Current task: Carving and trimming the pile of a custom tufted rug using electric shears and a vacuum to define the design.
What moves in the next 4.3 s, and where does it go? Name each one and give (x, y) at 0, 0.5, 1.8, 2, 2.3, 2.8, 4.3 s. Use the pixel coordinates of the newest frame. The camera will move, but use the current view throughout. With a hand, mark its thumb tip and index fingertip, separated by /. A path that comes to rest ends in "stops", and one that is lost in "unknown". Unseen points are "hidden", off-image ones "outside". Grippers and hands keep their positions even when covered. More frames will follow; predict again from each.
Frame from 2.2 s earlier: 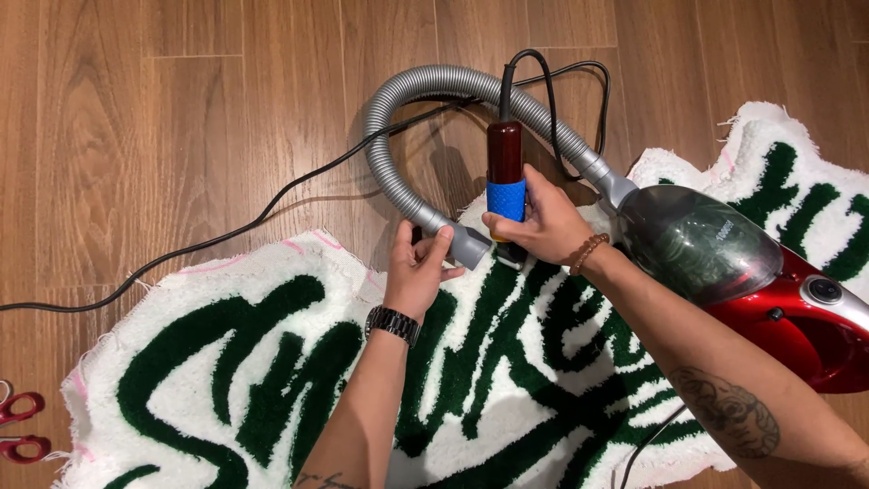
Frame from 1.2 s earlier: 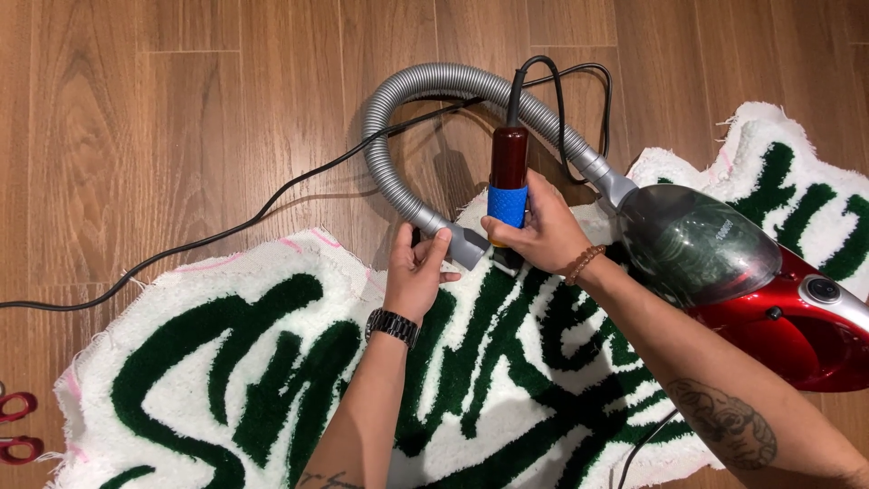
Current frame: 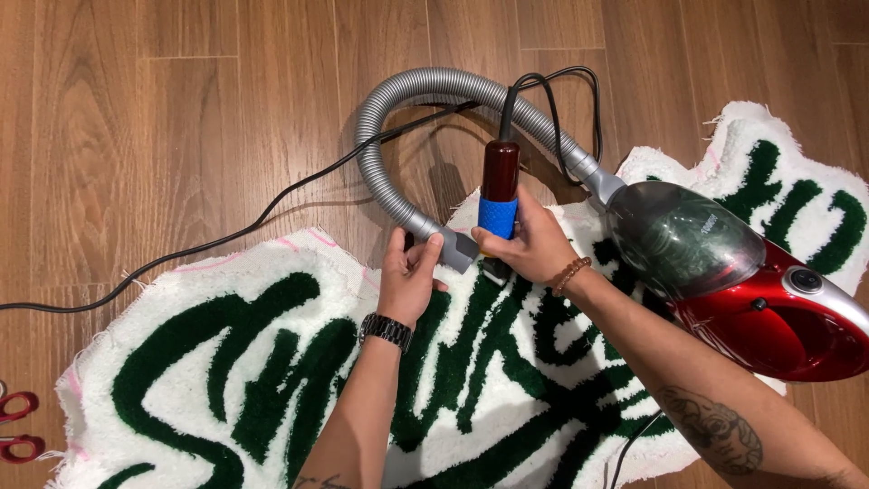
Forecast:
dark red electric shears with blue grip: (498, 208) (503, 206) (495, 221) (498, 218) (499, 216) (494, 229) (492, 231)
gray ribbed vacuum hose: (434, 82) (436, 86) (438, 89) (438, 89) (436, 88) (436, 88) (422, 98)
left hand: (438, 236)/(408, 224) (439, 242)/(412, 228) (440, 243)/(417, 226) (439, 242)/(411, 227) (436, 240)/(409, 223) (434, 242)/(409, 227) (434, 268)/(410, 246)
right hand: (474, 233)/(495, 198) (476, 231)/(497, 196) (468, 249)/(489, 215) (473, 248)/(491, 213) (473, 244)/(497, 210) (465, 257)/(485, 226) (462, 258)/(488, 227)

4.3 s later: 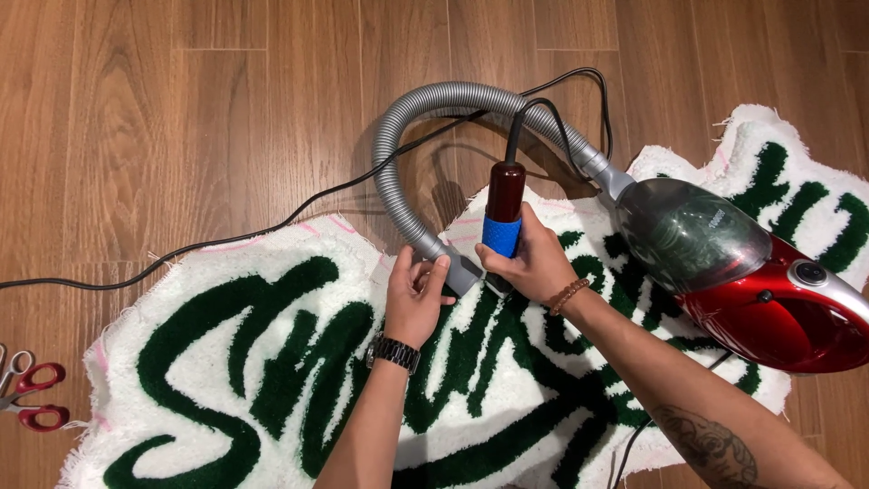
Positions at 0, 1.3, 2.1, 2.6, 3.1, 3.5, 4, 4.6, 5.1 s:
dark red electric shears with blue grip: (502, 225) (500, 233) (499, 232) (494, 244) (501, 237) (494, 253) (504, 249) (504, 264) (504, 268)
gray ribbed vacuum hose: (439, 96) (435, 100) (432, 102) (428, 105) stops
left hand: (444, 261)/(421, 240) (439, 264)/(417, 244) (437, 270)/(417, 250) (434, 274)/(414, 252) (431, 283)/(413, 263) stops
right hand: (472, 251)/(498, 222) (473, 261)/(492, 227) (472, 259)/(492, 226) (466, 272)/(485, 238) (472, 265)/(492, 232) (468, 280)/(486, 244) (473, 276)/(495, 243) (471, 287)/(492, 259) (471, 292)/(495, 264)

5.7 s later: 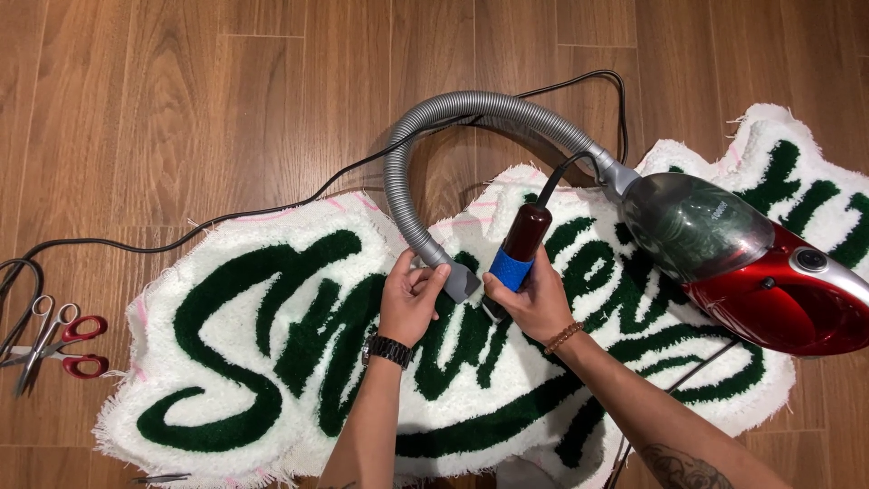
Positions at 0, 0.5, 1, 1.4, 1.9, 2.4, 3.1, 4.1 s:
dark red electric shears with blue grip: (516, 258) (524, 261) (526, 268) (530, 278) (538, 291) (573, 258) (602, 152) (568, 115)
gray ribbed vacuum hose: (443, 106) (443, 105) (441, 104) (439, 104) (439, 105) (449, 104) (463, 43) (458, 42)
left hand: (445, 269)/(428, 249) (444, 269)/(426, 246) (444, 268)/(425, 245) (444, 268)/(425, 244) (442, 269)/(423, 245) (462, 276)/(436, 251) (484, 160)/(448, 160) (450, 143)/(436, 143)
right hand: (482, 276)/(508, 249) (484, 275)/(513, 255) (485, 280)/(514, 261) (490, 283)/(521, 268) (491, 292)/(526, 276) (530, 269)/(565, 249) (571, 167)/(589, 141) (543, 137)/(551, 132)

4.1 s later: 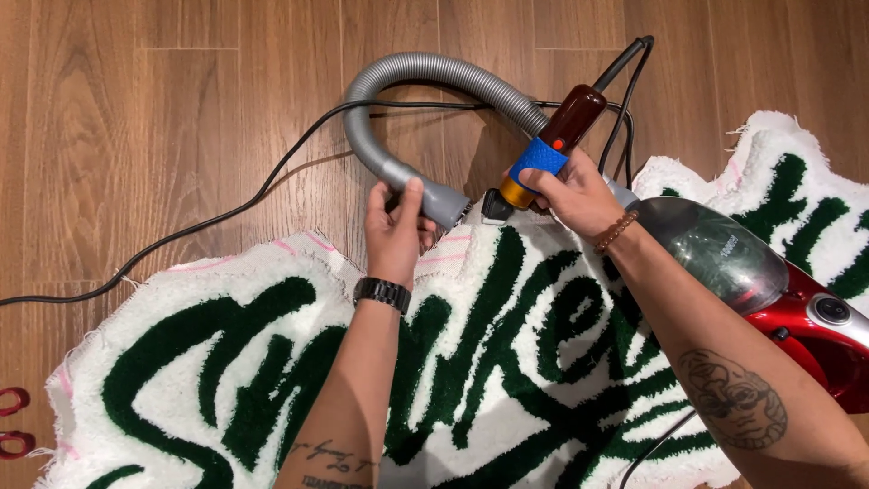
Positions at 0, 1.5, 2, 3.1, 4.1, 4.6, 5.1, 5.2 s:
dark red electric shears with blue grip: (547, 151) (538, 164) (545, 163) (542, 171) (546, 169) (541, 187) (547, 181) (545, 180)
gray ribbed vacuum hose: (417, 67) (430, 78) (430, 78) (423, 88) stops
left hand: (414, 183)/(400, 179) (426, 210)/(413, 203) (425, 211)/(413, 204) (425, 217)/(414, 213) stops
right hand: (520, 176)/(528, 170) (510, 187)/(522, 176) (517, 187)/(529, 177) (512, 196)/(525, 189) (523, 194)/(529, 192) (513, 211)/(517, 211) (517, 206)/(521, 208) (520, 204)/(523, 200)

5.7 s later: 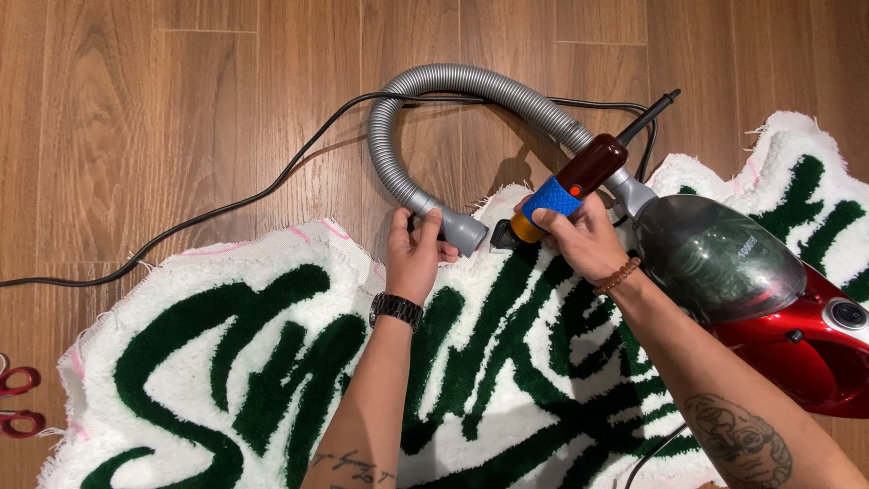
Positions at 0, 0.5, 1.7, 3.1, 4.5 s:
dark red electric shears with blue grip: (561, 190) (561, 194) (563, 201) (557, 217) (536, 241)
right hand: (536, 218)/(542, 206) (536, 217)/(544, 208) (534, 219)/(543, 211) (527, 232)/(530, 220) (514, 259)/(516, 248)

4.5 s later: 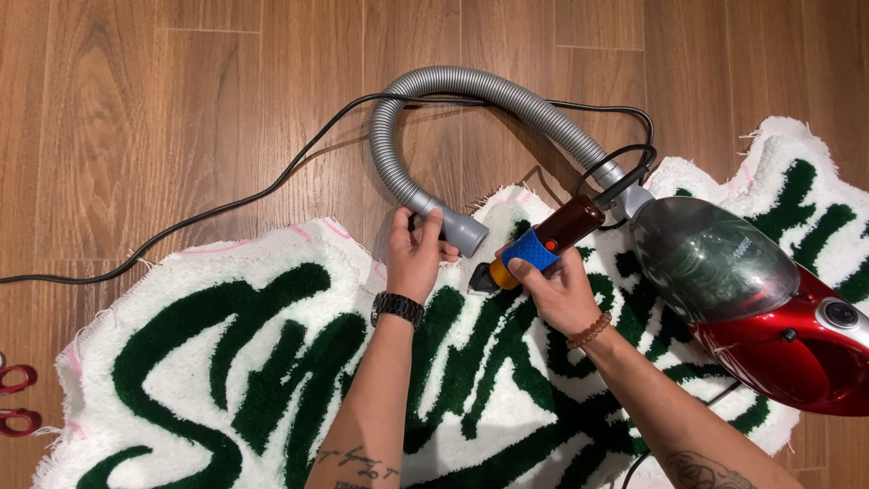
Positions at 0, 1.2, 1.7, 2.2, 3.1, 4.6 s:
dark red electric shears with blue grip: (538, 244) (642, 165) (628, 172) (563, 220) (555, 256) (554, 255)
gray ribbed vacuum hose: (443, 79) (457, 68) (437, 91) (434, 96) (434, 98) (440, 99)
left hand: (435, 214)/(426, 211) (476, 226)/(460, 209) (455, 268)/(439, 244) (424, 261)/(414, 246) (412, 259)/(401, 242) (416, 262)/(401, 245)
right hand: (515, 262)/(518, 251) (613, 168)/(623, 161) (595, 176)/(605, 169) (528, 231)/(541, 220) (520, 265)/(530, 259) (525, 265)/(531, 265)

